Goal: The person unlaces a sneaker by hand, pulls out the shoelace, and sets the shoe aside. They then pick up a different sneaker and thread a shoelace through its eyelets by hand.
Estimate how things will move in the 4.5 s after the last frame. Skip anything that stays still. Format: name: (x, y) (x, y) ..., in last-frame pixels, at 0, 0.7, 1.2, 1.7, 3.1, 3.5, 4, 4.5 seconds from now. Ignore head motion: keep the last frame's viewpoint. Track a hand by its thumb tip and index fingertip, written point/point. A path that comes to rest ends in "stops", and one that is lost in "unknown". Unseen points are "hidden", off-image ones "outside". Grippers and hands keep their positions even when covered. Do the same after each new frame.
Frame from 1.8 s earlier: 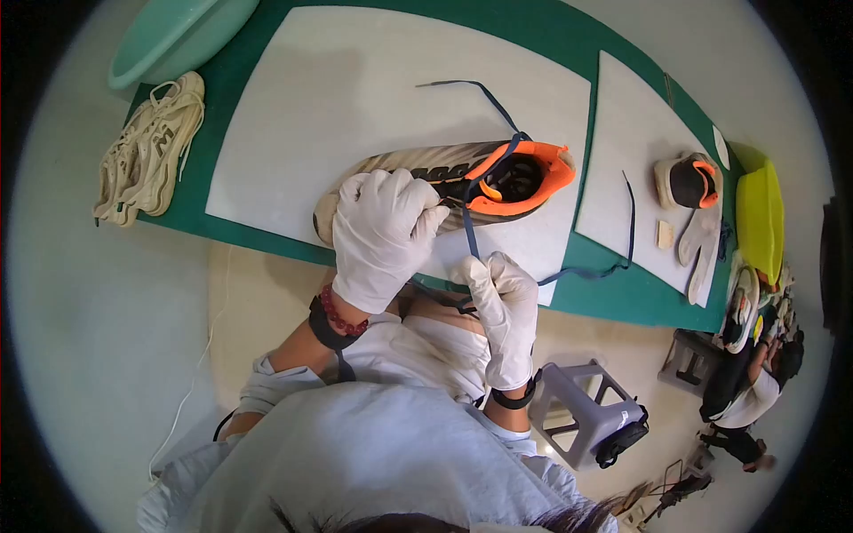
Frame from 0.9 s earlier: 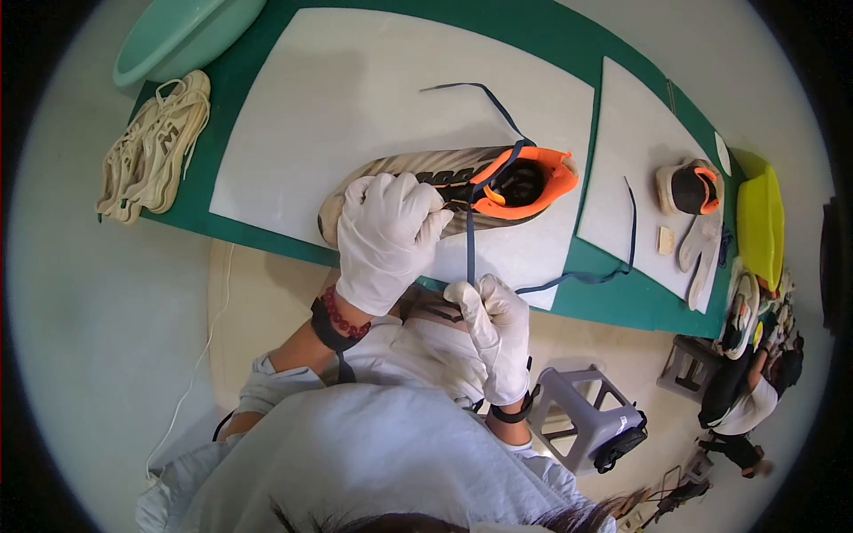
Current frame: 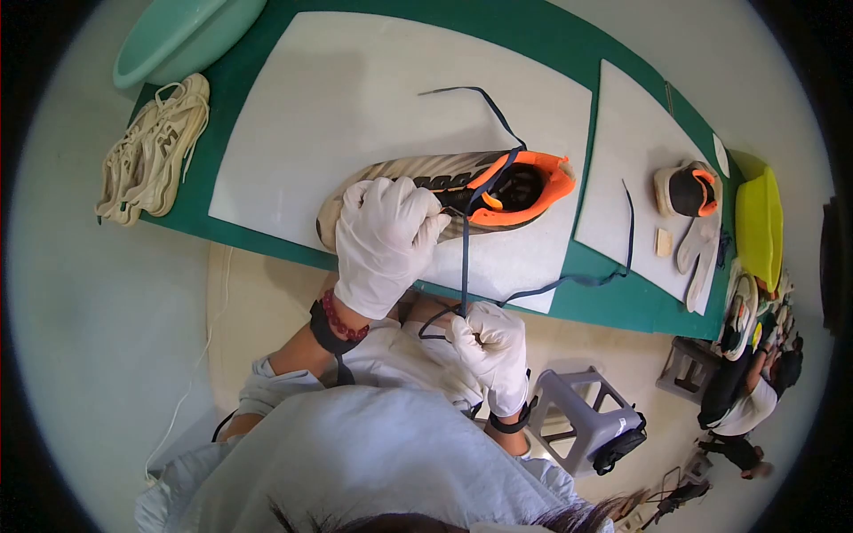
dark blue shoelace: (465, 277) (461, 251) (472, 263) (470, 271) (470, 239) (475, 263) (480, 271) (493, 285)
right hand: (451, 322)/(473, 340) (455, 263)/(468, 254) (464, 286)/(476, 298) (460, 298)/(473, 312) (452, 249)/(471, 245) (465, 283)/(478, 306) (470, 292)/(481, 315) (490, 311)/(508, 329)

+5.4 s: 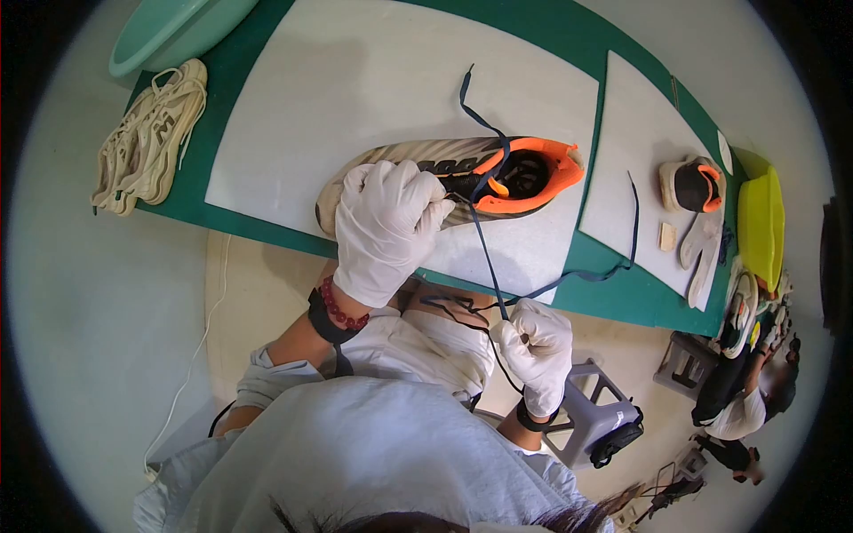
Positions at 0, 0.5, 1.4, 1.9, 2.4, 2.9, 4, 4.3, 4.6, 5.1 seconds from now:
dark blue shoelace: (498, 293) (507, 299) (512, 267) (490, 258) (494, 280) (509, 298) (521, 314) (529, 318) (538, 324) (562, 314)
right hand: (498, 325)/(523, 344) (507, 331)/(533, 347) (522, 256)/(541, 248) (487, 278)/(494, 300) (489, 299)/(517, 327) (507, 320)/(530, 343) (518, 351)/(540, 364) (526, 358)/(544, 369) (538, 361)/(555, 372) (573, 360)/(591, 368)

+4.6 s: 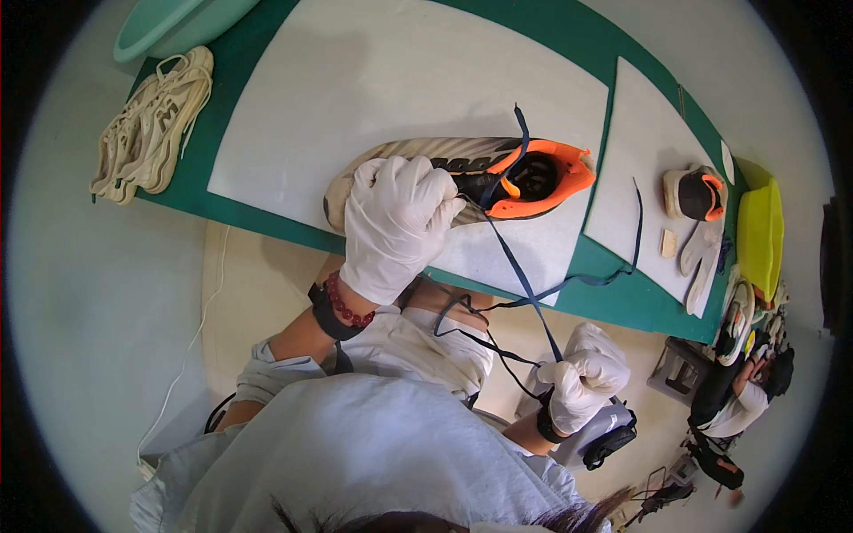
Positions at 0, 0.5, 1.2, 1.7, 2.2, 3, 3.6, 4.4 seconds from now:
dark blue shoelace: (545, 326) (569, 317) (584, 320) (583, 279) (535, 217) (513, 250) (527, 277) (539, 293)
right hand: (545, 363)/(560, 374) (579, 362)/(595, 371) (603, 365)/(612, 370) (633, 321)/(630, 334) (513, 230)/(559, 206) (516, 262)/(504, 260) (526, 286)/(523, 289) (542, 309)/(547, 312)

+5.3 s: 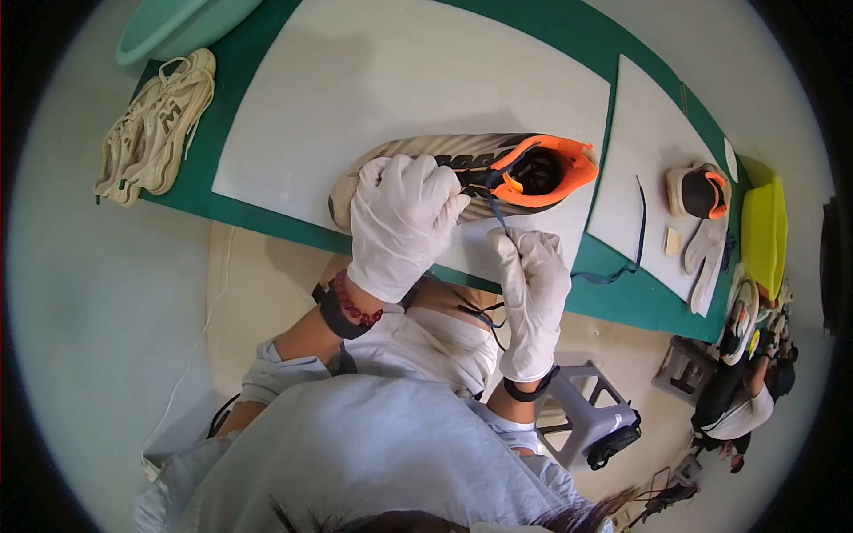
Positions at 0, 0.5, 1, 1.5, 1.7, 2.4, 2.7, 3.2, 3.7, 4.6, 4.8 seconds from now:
dark blue shoelace: (505, 231) (510, 261) (519, 267) (525, 274) (529, 277) (537, 283) (544, 286) (547, 298) (596, 332) (490, 294) (546, 361)
right hand: (492, 244)/(508, 254) (503, 267)/(509, 276) (513, 273)/(523, 289) (518, 283)/(523, 289) (523, 286)/(527, 290) (534, 297)/(543, 307) (543, 305)/(553, 314) (599, 342)/(587, 340) (747, 334)/(729, 298) (702, 342)/(707, 329) (616, 332)/(658, 267)

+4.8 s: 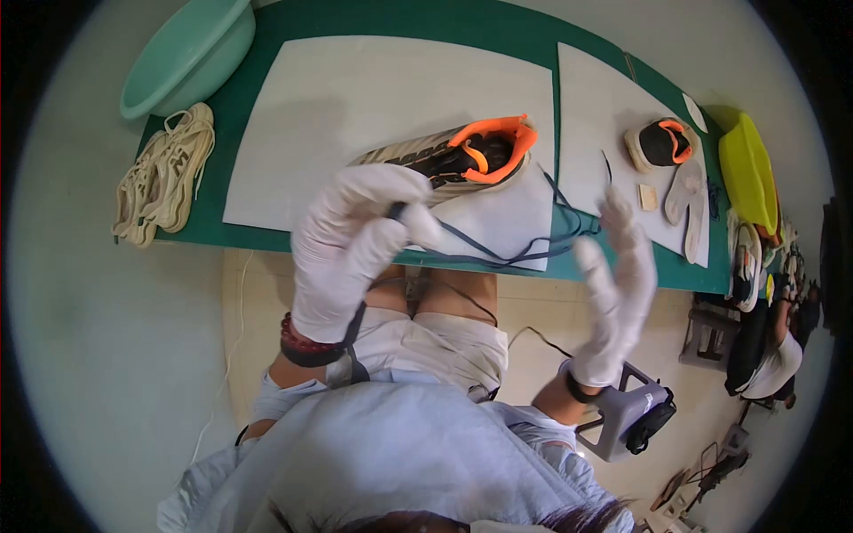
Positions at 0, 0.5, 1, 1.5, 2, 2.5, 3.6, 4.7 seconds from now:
dark blue shoelace: (486, 253) (423, 204) (478, 180) (465, 232) (465, 229) (493, 206) (464, 130) (477, 125)
left hand: (404, 232)/(409, 183) (243, 188)/(214, 153) (454, 255)/(485, 220) (462, 287)/(469, 266) (448, 228)/(456, 201) (465, 238)/(479, 177) (445, 208)/(457, 168) (440, 175)/(433, 129)
right hand: (575, 252)/(613, 199) (619, 245)/(609, 238) (483, 251)/(471, 208) (507, 210)/(502, 182) (485, 251)/(491, 221) (488, 233)/(504, 192) (491, 160)/(486, 149) (498, 181)/(486, 152)

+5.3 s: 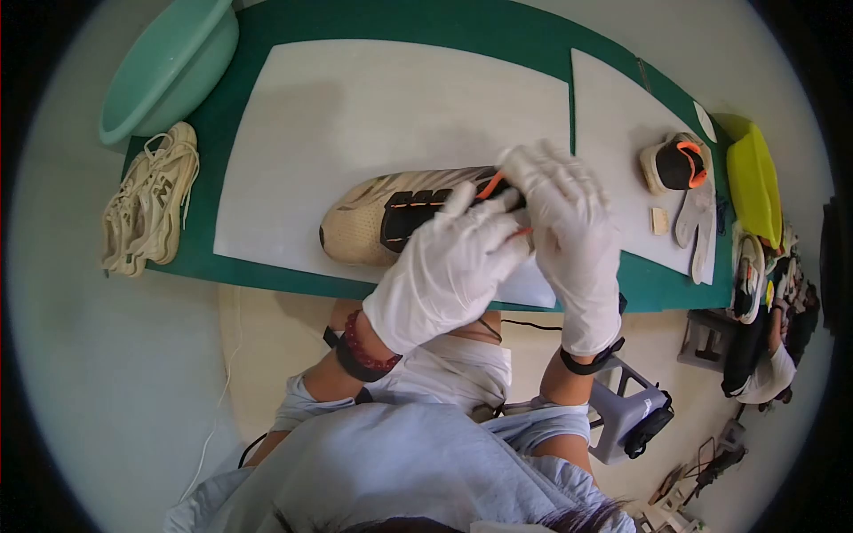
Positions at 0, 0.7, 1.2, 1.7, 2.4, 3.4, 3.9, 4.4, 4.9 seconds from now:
grey sneaker with orange collar: (437, 207) (442, 210) (434, 208) (432, 206) (446, 208) (647, 119) (634, 105) stops
dark blue shoelace: (510, 165) (533, 170) hidden hidden hidden hidden hidden hidden hidden
cream sneaker: (167, 193) (167, 193) (167, 193) (167, 193) (167, 193) (167, 193) (167, 193) (164, 189) (449, 214)
left hand: (496, 259)/(522, 240) (412, 248)/(434, 217) (430, 260)/(437, 249) (426, 253)/(431, 241) (373, 262)/(378, 230) (363, 264)/(344, 217) (193, 218)/(149, 206) (158, 238)/(144, 231) (370, 269)/(380, 256)
right hand: (529, 205)/(509, 157) (486, 231)/(484, 194) (461, 178)/(465, 200) (442, 226)/(460, 215) (560, 225)/(544, 178) (635, 137)/(650, 135) (609, 160)/(632, 137) (602, 195)/(616, 170) (566, 224)/(578, 193)

